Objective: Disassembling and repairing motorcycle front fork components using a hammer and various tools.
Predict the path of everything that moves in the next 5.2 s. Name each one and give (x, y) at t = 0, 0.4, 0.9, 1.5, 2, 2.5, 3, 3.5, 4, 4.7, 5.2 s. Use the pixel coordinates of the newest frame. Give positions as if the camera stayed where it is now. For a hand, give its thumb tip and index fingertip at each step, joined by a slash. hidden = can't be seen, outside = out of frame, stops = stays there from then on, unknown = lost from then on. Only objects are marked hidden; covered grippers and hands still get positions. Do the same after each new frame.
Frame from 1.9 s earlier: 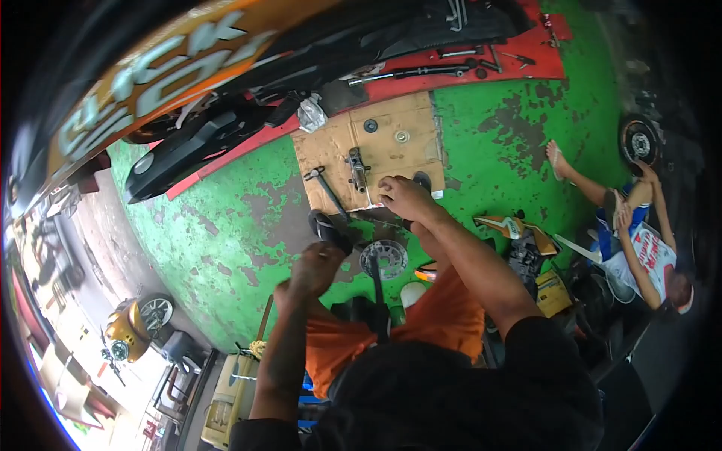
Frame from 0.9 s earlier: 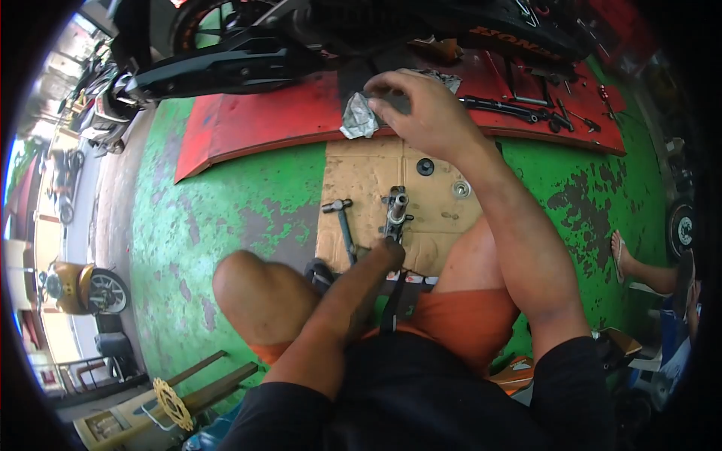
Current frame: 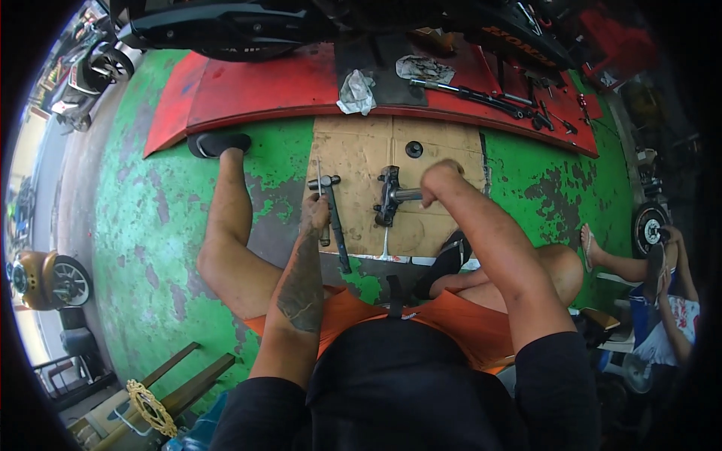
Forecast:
steering stem with lower fork clamp: (400, 196) (410, 202) (391, 184) (414, 175) stops
ball-peen hammer with dark green handle: (336, 225) (336, 225) (336, 225) (336, 225) (336, 225) (337, 209) (314, 197) (274, 164) (257, 171) (297, 182) (316, 191)
long flat screwdriver with worn handle: (322, 209) (329, 188) (322, 191) (357, 152) (398, 117) (374, 145) (337, 147) (336, 152) (361, 160) (332, 157) (351, 164)
left hand: (324, 196)/(327, 197) (334, 193)/(338, 191) (324, 201)/(327, 198) (345, 145)/(350, 148) (344, 218)/(325, 210) (352, 226)/(330, 216) (311, 194)/(308, 197) (263, 175)/(272, 182) (248, 183)/(256, 186) (286, 192)/(293, 197) (297, 200)/(304, 209)
right hand: (425, 210)/(438, 192) (446, 220)/(450, 211) (426, 179)/(437, 172) (370, 168)/(365, 136) (372, 120)/(378, 117) (352, 150)/(359, 147) (321, 156)/(330, 149) (321, 159)/(330, 154) (347, 164)/(353, 162) (321, 166)/(330, 159) (337, 174)/(341, 166)

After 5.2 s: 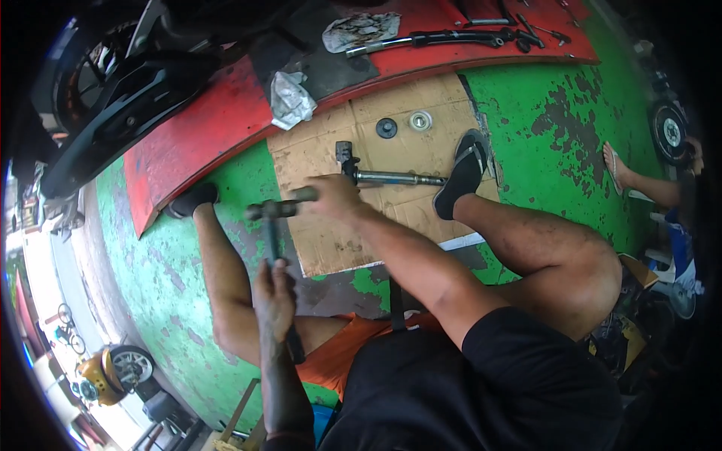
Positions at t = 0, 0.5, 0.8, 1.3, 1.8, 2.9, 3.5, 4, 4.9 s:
ball-peen hammer with dark green handle: (276, 254) (262, 241) (297, 235) (298, 229) stops
long flat screwdriver with worn handle: (305, 195) (310, 217) (373, 250) hidden hidden (362, 279) stops
worn steel bearing ring: hidden (413, 178) hidden hidden hidden (446, 96) (494, 78) (519, 34) hidden
left hand: (265, 266)/(278, 268) (269, 240)/(270, 238) (312, 232)/(307, 231) (334, 223)/(330, 215) (349, 235)/(346, 227) (336, 244)/(332, 237) (335, 246)/(333, 241) (331, 250)/(329, 245) (346, 250)/(340, 240)
right hand: (299, 204)/(300, 193) (318, 234)/(322, 227) (362, 238)/(373, 233) (415, 174)/(412, 154) (410, 181)/(411, 163) (440, 90)/(437, 93) (490, 73)/(485, 75) (522, 28)/(513, 30) (428, 180)/(426, 163)

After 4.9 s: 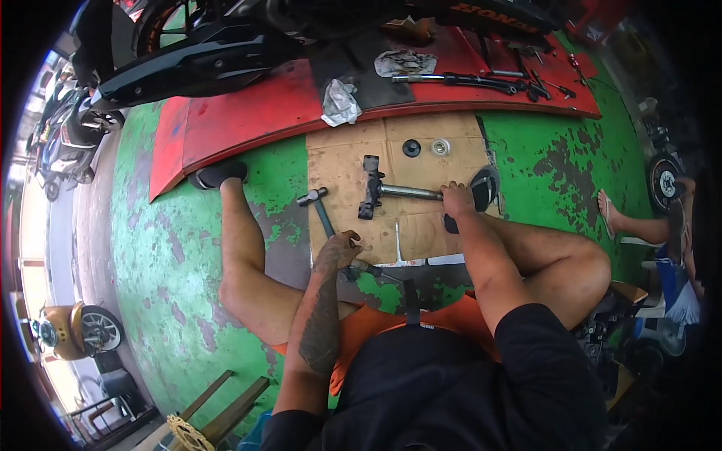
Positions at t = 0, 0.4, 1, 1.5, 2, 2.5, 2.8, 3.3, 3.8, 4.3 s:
steering stem with lower fork clamp: (397, 191) (389, 179) (362, 187) (424, 203) (425, 209) (393, 171) stops
ball-peen hammer with dark green handle: (324, 218) (324, 218) (324, 218) (324, 218) (324, 218) (324, 218) (324, 218) (316, 214) (345, 161) (448, 208)
long flat screwdriver with worn handle: (375, 272) (375, 272) (350, 266) (350, 224) (330, 153) (348, 213) (408, 224) stops
left hand: (360, 249)/(356, 240) (376, 264)/(375, 254) (350, 272)/(343, 273) (355, 235)/(344, 234) (335, 163)/(319, 161) (359, 215)/(353, 225) (375, 219)/(364, 222) (324, 236)/(313, 235) (360, 191)/(348, 189) (440, 223)/(434, 208)
right hand: (443, 204)/(443, 189) (429, 184)/(431, 172) (341, 136)/(349, 158) (424, 146)/(426, 162) (436, 129)/(429, 154) (384, 108)/(388, 128) (385, 100)/(395, 104) (476, 178)/(475, 170) (465, 188)/(466, 176) (448, 163)/(447, 143)

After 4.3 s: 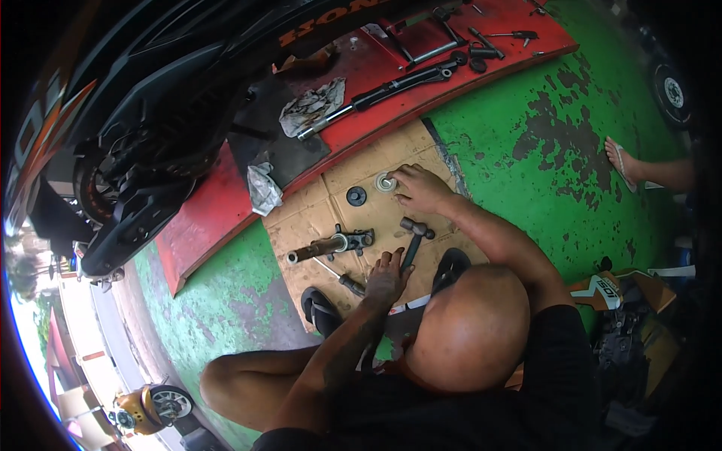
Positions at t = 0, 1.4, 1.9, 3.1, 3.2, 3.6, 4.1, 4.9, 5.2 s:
ball-peen hammer with dark green handle: (410, 254) (408, 259) (408, 259) (408, 259) (408, 259) (408, 259) (409, 255) (418, 251) (417, 266)
clear plastic cup with ball bearing cages: (386, 182) (386, 182) (386, 182) (386, 182) (402, 201) (408, 185) (401, 140) stops
shiny steel bearing races: hidden (419, 189) (419, 187) (392, 186) (392, 188) (380, 192) (452, 179) (452, 259) (523, 294)
left hand: (409, 268)/(400, 252) (409, 209)/(402, 179) (399, 199)/(393, 181) (399, 189)/(393, 185) (399, 189)/(392, 185) (392, 187)/(388, 184) (412, 280)/(409, 276) (427, 259)/(424, 258) (403, 284)/(395, 274)
right hand: (400, 198)/(391, 176) (422, 189)/(422, 178) (420, 190)/(416, 176) (411, 222)/(412, 200) (407, 226)/(407, 201) (406, 218)/(406, 192) (439, 173)/(440, 172) (452, 257)/(453, 258) (515, 289)/(513, 292)

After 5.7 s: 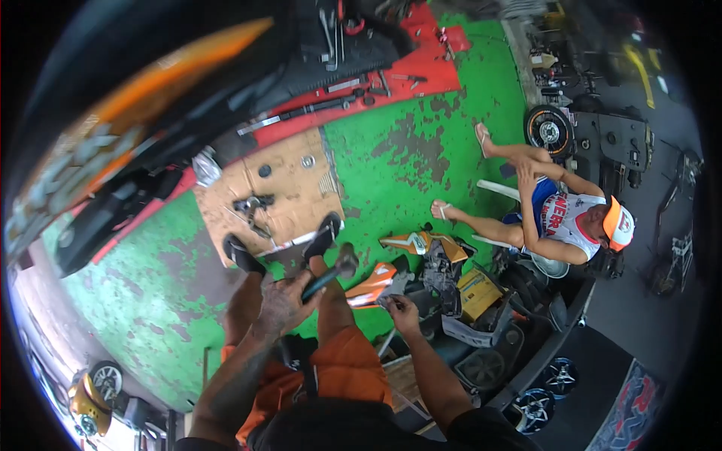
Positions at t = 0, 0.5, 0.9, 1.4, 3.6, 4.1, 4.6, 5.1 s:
ball-peen hammer with dark green handle: (325, 278) (318, 272) (340, 200) (441, 59) hidden hidden hidden hidden
shiny steel bearing races: (390, 302) (421, 322) (468, 260) (489, 189) (586, 88) (571, 104) (572, 66) (570, 70)
left hand: (321, 290)/(311, 278) (316, 297)/(322, 278) (344, 221)/(339, 208) (467, 91)/(448, 80) (489, 103)/(482, 96) (604, 34)/(607, 29) unknown
right hand: (389, 300)/(387, 299) (419, 321)/(420, 321) (466, 261)/(464, 261) (496, 187)/(488, 186) (590, 85)/(585, 84) (571, 98)/(569, 100) (573, 64)/(570, 65) (566, 57)/(565, 60)

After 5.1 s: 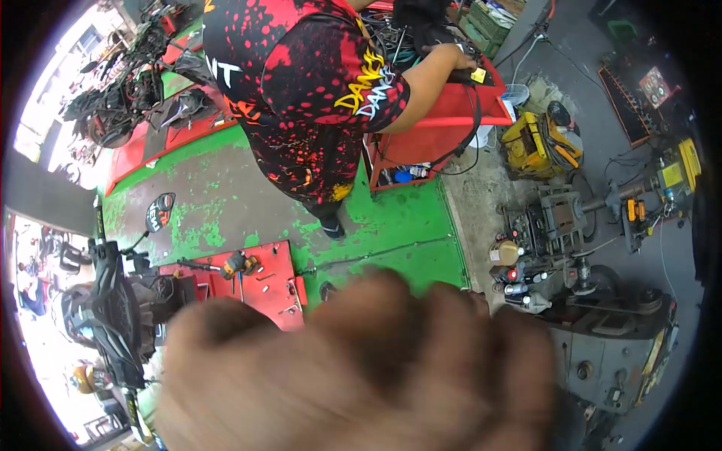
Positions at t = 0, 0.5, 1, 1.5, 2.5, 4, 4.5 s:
shiny steel bearing races: (476, 314) (454, 330) (466, 325) (464, 286) (391, 353) hidden hidden
left hand: (355, 323)/(352, 319) (266, 210)/(255, 202) (289, 289)/(287, 284) (239, 181)/(244, 182) (260, 142)/(266, 145) (282, 210)/(281, 206) (262, 193)/(259, 192)
right hand: (471, 293)/(469, 298) (458, 319)/(454, 323) (468, 311)/(464, 316) (464, 273)/(460, 278) (398, 344)/(393, 345) (405, 281)/(408, 275) (380, 168)/(386, 171)

